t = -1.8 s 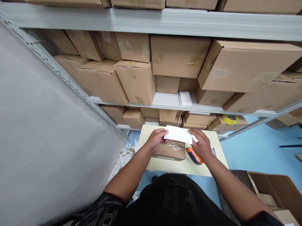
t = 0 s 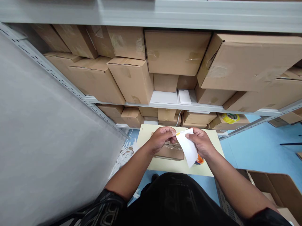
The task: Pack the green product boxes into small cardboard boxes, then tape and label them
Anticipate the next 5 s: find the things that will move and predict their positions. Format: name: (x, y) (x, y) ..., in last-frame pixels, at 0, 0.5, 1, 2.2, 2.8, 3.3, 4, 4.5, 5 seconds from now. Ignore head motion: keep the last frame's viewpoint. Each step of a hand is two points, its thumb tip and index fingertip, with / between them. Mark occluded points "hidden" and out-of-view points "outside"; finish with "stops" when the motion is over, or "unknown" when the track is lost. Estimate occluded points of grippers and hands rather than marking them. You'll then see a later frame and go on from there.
white shipping label: (187, 146) (187, 147) (186, 149) (169, 139) (167, 129) (171, 133) (167, 144) (170, 144) (167, 144)
left hand: (177, 133)/(175, 136) (176, 133)/(175, 136) (178, 133)/(177, 136) (156, 145)/(156, 146) (109, 161)/(110, 164) (106, 157)/(107, 156) (153, 138)/(155, 142) (161, 146)/(159, 148) (157, 145)/(156, 146)
right hand: (185, 135)/(186, 134) (183, 134)/(184, 133) (182, 135)/(183, 135) (175, 136)/(174, 140) (162, 133)/(163, 134) (167, 138)/(168, 137) (177, 153)/(174, 152) (178, 143)/(177, 142) (174, 142)/(172, 142)

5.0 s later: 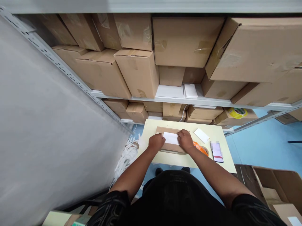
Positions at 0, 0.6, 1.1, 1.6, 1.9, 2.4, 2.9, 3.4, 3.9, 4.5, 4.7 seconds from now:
white shipping label: (171, 138) (172, 138) (176, 130) (210, 129) (249, 141) (301, 166) outside (291, 185) (291, 185) (291, 185) hidden
small taped cardboard box: (171, 141) (171, 140) (175, 134) (217, 137) (264, 152) outside outside (290, 190) (290, 190) (290, 190) hidden
left hand: (162, 138)/(162, 139) (156, 141)/(157, 138) (156, 138)/(157, 131) (208, 147)/(204, 135) (279, 166)/(265, 149) outside outside outside (300, 178)/(287, 175) (197, 177)/(194, 172) (173, 180)/(173, 175)
right hand: (180, 136)/(177, 135) (188, 145)/(185, 143) (196, 142)/(195, 138) (271, 166)/(253, 152) outside outside unknown

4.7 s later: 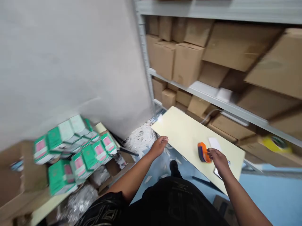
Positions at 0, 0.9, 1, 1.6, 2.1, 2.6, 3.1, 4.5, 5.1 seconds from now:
green product box: (61, 176) (61, 176) (61, 176) (57, 181) (56, 173) (63, 150) (111, 138) (188, 128) (189, 127)
left hand: (167, 139)/(168, 139) (73, 178)/(71, 176) (59, 188)/(55, 184) (65, 186)/(49, 193) (62, 183)/(53, 185) (48, 174)/(52, 168) (79, 159)/(86, 156) (184, 129)/(190, 124) (192, 120)/(191, 122)
right hand: (209, 148)/(206, 149) (116, 141)/(120, 143) (105, 148)/(110, 149) (70, 171)/(77, 171) (55, 169)/(63, 170) (53, 150)/(61, 148) (106, 137)/(114, 134) (184, 133)/(190, 127) (185, 132)/(192, 127)

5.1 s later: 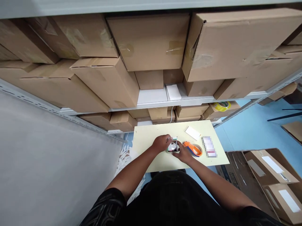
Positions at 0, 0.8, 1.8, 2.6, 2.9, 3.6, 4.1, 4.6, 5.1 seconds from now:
green product box: (173, 146) (172, 146) (173, 149) (174, 155) stops
pink bottle: (174, 147) (174, 147) (173, 149) (176, 145) (179, 144) (186, 140) (193, 136) (186, 144) (171, 151)
left hand: (171, 138)/(171, 140) (167, 149)/(171, 143) (172, 156)/(173, 144) (177, 152)/(173, 138) (176, 147)/(179, 142) (187, 150)/(179, 140) (192, 146)/(189, 140) (189, 155)/(186, 145) (165, 159)/(178, 155)
right hand: (173, 153)/(174, 141) (175, 150)/(174, 145) (172, 152)/(174, 145) (177, 133)/(183, 135) (180, 135)/(176, 133) (187, 130)/(183, 124) (196, 126)/(188, 126) (186, 137)/(181, 129) (189, 129)/(177, 131)

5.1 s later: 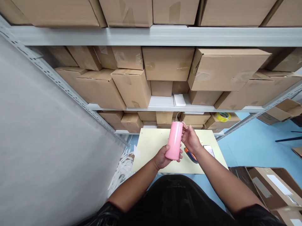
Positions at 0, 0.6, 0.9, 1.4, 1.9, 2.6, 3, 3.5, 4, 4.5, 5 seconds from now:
pink bottle: (174, 141) (178, 147) (186, 141) (181, 141) (177, 146) (178, 148) (177, 149) (177, 150) (177, 150) hidden hidden
left hand: (169, 146)/(180, 146) (180, 156)/(183, 149) (174, 145)/(174, 142) (173, 155)/(173, 145) (172, 155)/(171, 145) (176, 151)/(174, 145) (174, 151)/(172, 144) (174, 151)/(173, 147) (173, 150)/(172, 137) (175, 155)/(174, 147) (173, 154)/(175, 151)
right hand: (190, 124)/(180, 127) (180, 140)/(179, 128) (186, 134)/(190, 124) (183, 138)/(186, 127) (178, 146)/(178, 136) (179, 151)/(177, 143) (179, 152)/(176, 147) (181, 153)/(182, 153) (181, 153)/(182, 153) (180, 153)/(181, 153) (179, 154)/(180, 154)

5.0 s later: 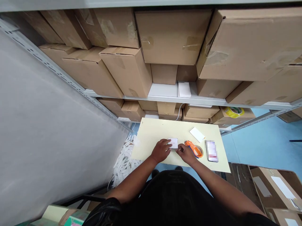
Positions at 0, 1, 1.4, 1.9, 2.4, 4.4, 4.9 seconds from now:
green product box: (173, 144) (168, 141) (150, 127) (145, 121) (145, 121) hidden hidden
left hand: (170, 149)/(173, 146) (167, 149)/(164, 139) (148, 133)/(147, 125) (141, 128)/(141, 121) (146, 143)/(145, 141) unknown
right hand: (177, 150)/(178, 149) (172, 151)/(169, 142) (152, 135)/(152, 129) (148, 130)/(151, 125) (164, 143)/(164, 140) outside unknown

